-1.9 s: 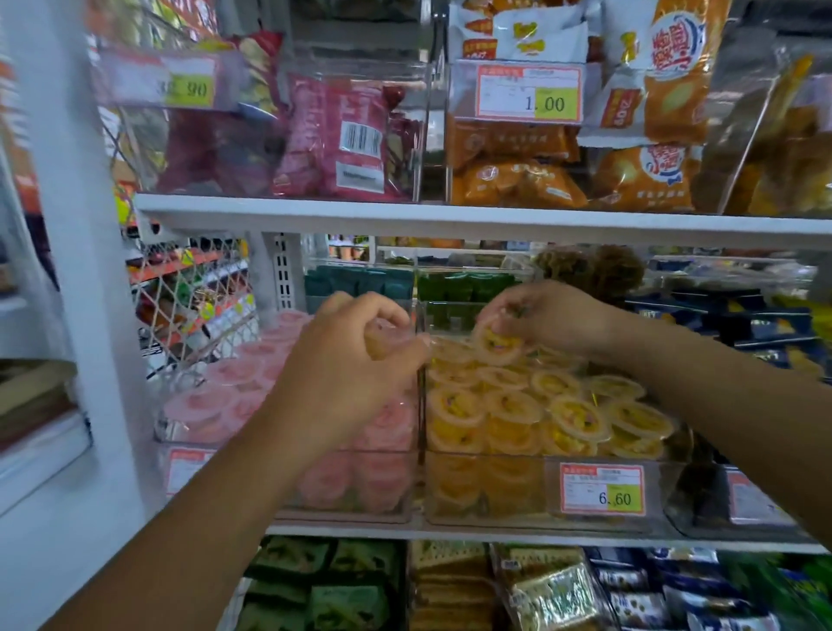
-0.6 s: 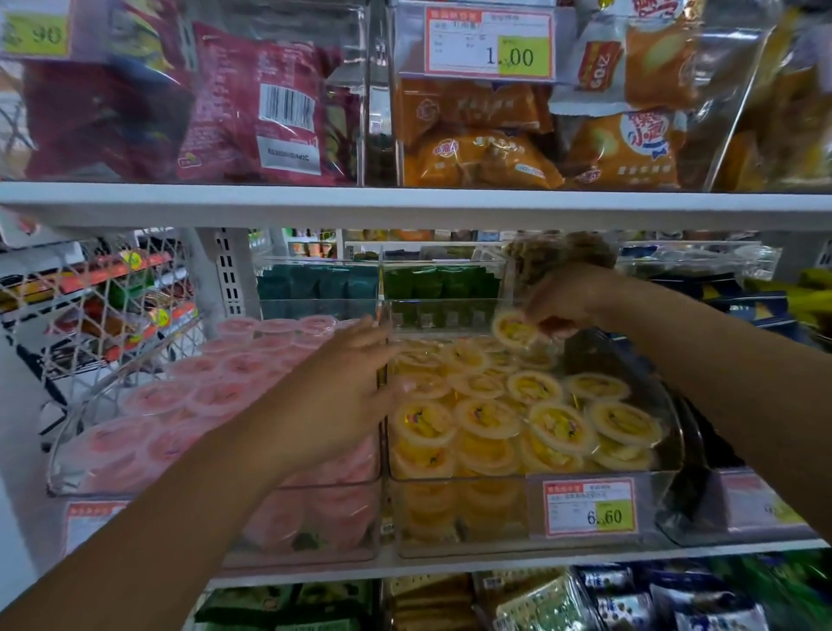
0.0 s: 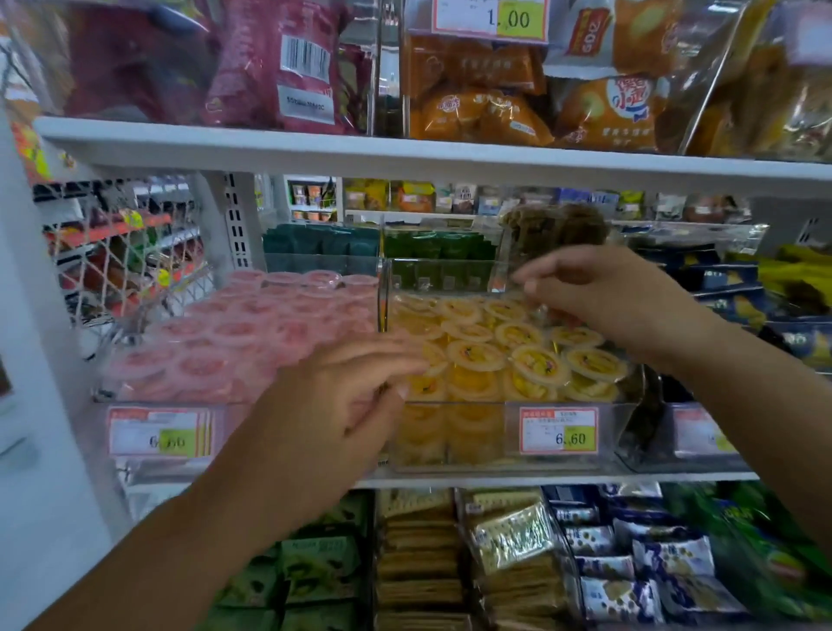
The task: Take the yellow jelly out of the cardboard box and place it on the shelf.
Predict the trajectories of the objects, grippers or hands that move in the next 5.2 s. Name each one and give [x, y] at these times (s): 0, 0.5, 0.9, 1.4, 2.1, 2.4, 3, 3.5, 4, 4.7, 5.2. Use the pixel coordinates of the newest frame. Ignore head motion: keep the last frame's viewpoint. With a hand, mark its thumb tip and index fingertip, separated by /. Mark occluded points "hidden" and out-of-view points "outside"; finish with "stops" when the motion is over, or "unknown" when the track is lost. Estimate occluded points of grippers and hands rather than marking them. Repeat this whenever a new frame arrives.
left hand: [414, 388]/[447, 365] outside outside outside outside outside outside outside outside outside outside
right hand: [526, 279]/[510, 279] outside outside outside outside outside outside outside outside outside outside

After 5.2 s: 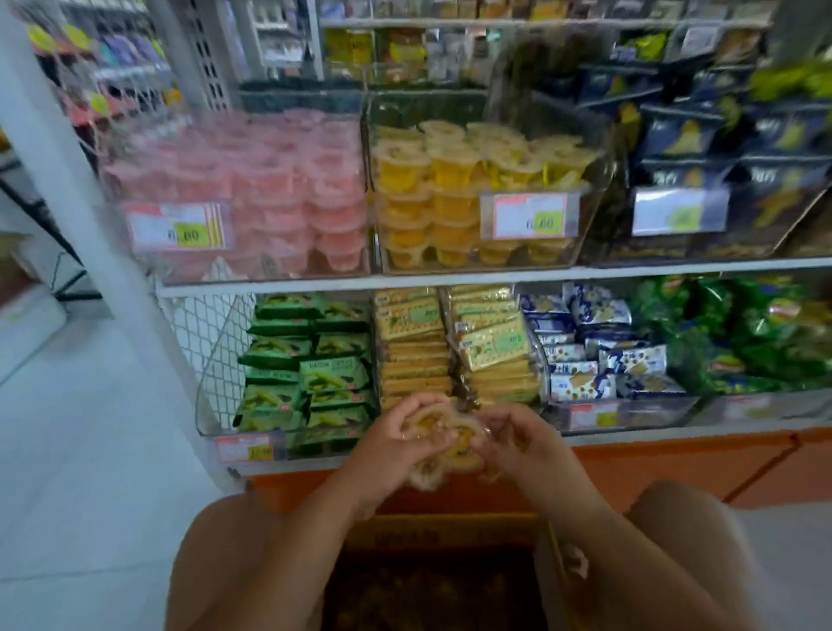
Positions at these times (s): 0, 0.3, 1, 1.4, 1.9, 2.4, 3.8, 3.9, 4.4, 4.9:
yellow jelly cup: [463, 441] [501, 287] [541, 107] [533, 120] stops
yellow jelly cup: hidden [563, 292] hidden hidden [466, 74] [396, 116] [386, 85] [386, 85] hidden hidden
yellow jelly cup: [426, 429] [447, 270] [343, 27] [336, 50] [310, 35] [291, 46] [330, 62] [344, 54] [481, 80] [483, 107]
left hand: [461, 429]/[455, 397] [487, 261]/[484, 232] [371, 39]/[375, 10] [362, 61]/[363, 35] [334, 46]/[336, 16] [310, 59]/[312, 25] [344, 56]/outside [357, 36]/outside [434, 87]/[451, 77] [439, 93]/[457, 100]
right hand: [472, 440]/[472, 426] [513, 290]/[519, 282] [522, 91]/[518, 104] [531, 113]/[521, 102] [461, 55]/[436, 47] [402, 105]/[392, 108] [435, 72]/[425, 72] [423, 56]/[407, 55] [492, 78]/[487, 67] [497, 80]/[479, 80]

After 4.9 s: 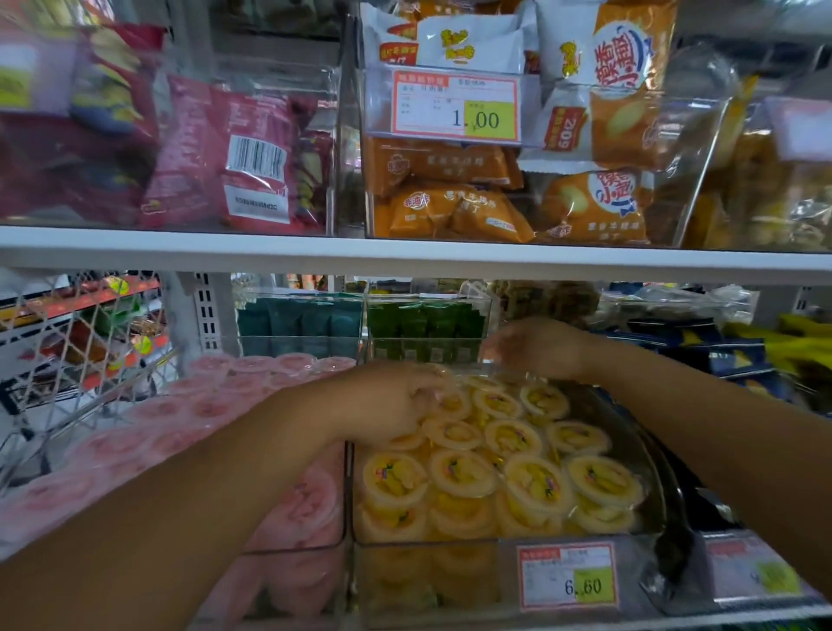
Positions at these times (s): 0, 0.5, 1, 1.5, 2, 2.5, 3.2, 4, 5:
left hand: [441, 389]/[460, 386] outside outside outside outside outside outside outside outside
right hand: [500, 356]/[481, 349] outside outside outside outside outside outside outside outside

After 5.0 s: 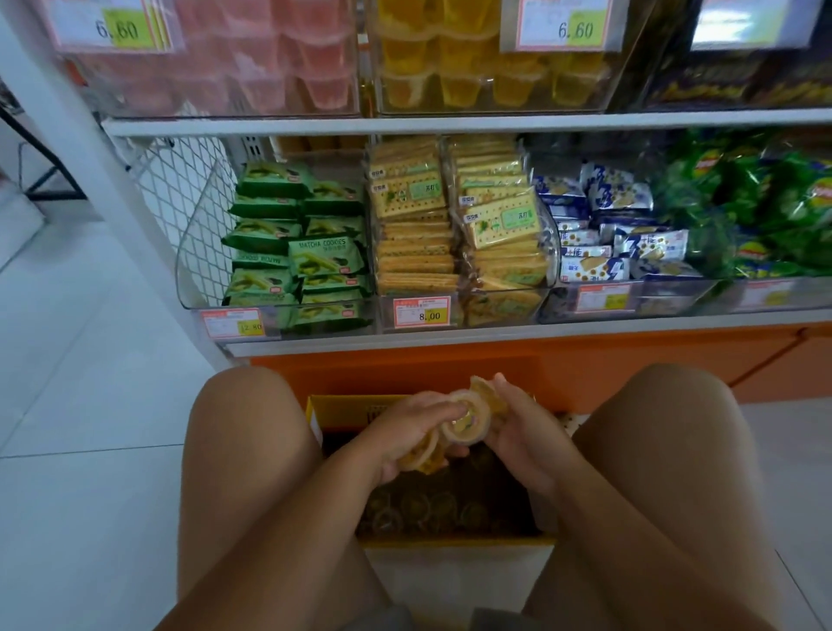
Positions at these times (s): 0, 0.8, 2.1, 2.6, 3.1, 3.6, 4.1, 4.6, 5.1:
yellow jelly cup: [486, 394] [480, 396] outside outside outside hidden hidden hidden hidden
yellow jelly cup: [464, 416] [457, 419] outside outside outside outside outside outside outside
yellow jelly cup: [421, 451] [453, 466] outside outside outside outside outside outside outside
left hand: [468, 403]/[468, 401] [495, 410]/[480, 406] outside outside outside outside outside outside outside
right hand: [487, 379]/[467, 385] [481, 395]/[473, 384] outside unknown

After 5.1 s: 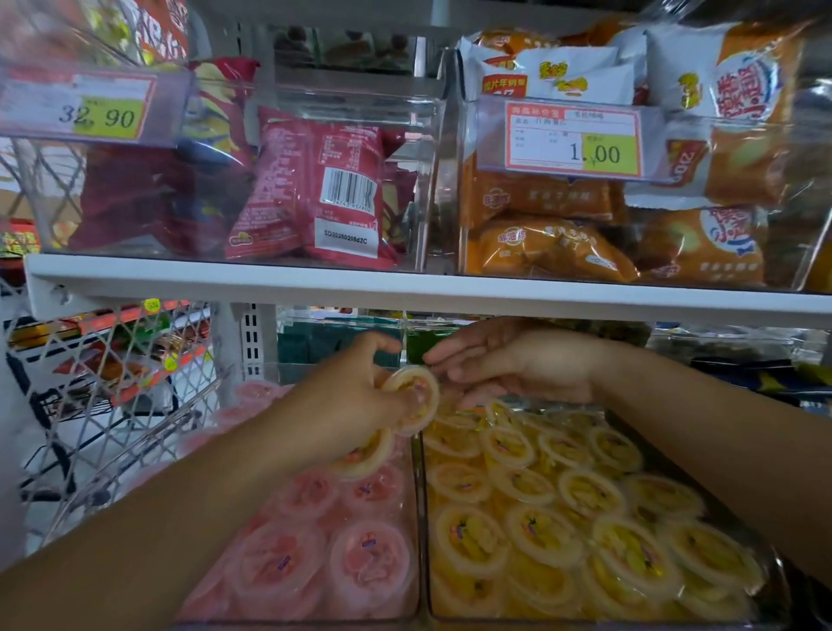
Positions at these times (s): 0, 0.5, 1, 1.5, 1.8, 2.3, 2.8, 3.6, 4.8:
yellow jelly cup: [410, 398] [502, 375] [488, 401] [484, 399] [485, 399] [487, 400] [487, 400] hidden hidden
yellow jelly cup: [363, 451] [368, 423] [344, 438] [393, 439] [469, 414] [553, 388] [556, 402] hidden hidden
left hand: [430, 388]/[410, 342] [424, 357]/[408, 321] [403, 370]/[395, 332] [417, 356]/[429, 349] [457, 334]/[465, 338] unknown
right hand: [452, 381]/[425, 365] [508, 363]/[507, 361] [501, 408]/[488, 393] [490, 415]/[483, 400] [494, 395]/[463, 384] [546, 381]/[541, 382] [542, 379]/[524, 370] outside outside

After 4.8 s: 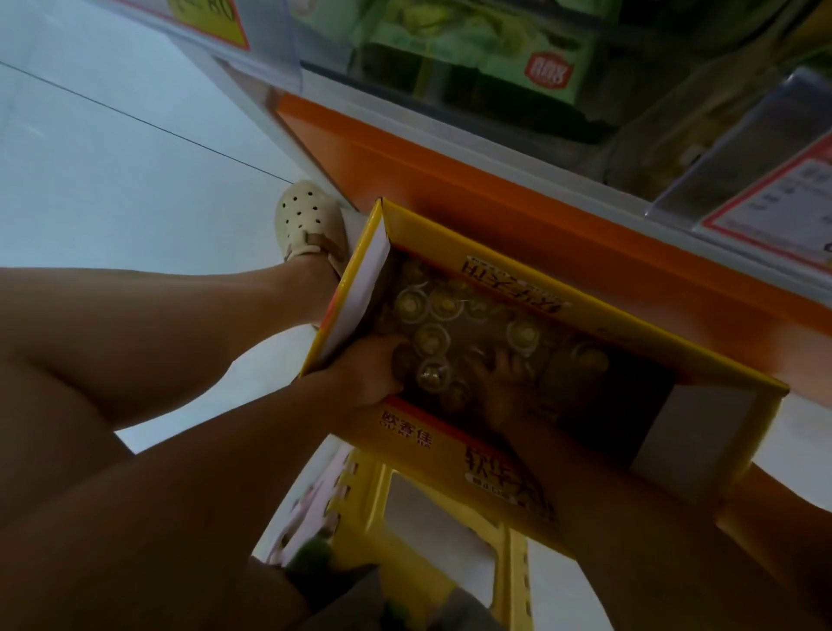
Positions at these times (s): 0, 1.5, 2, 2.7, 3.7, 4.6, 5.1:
yellow jelly cup: hidden [538, 369] [545, 397] [800, 466] hidden hidden hidden
yellow jelly cup: hidden [558, 409] [559, 466] outside hidden hidden hidden
yellow jelly cups: hidden [462, 349] [490, 406] [699, 487] hidden hidden hidden
left hand: [407, 374]/[412, 353] [460, 382]/[469, 347] [560, 423]/[544, 361] [734, 506]/[773, 431] unknown
right hand: [470, 395]/[463, 351] [548, 363]/[532, 363] [542, 401]/[536, 369] outside unknown

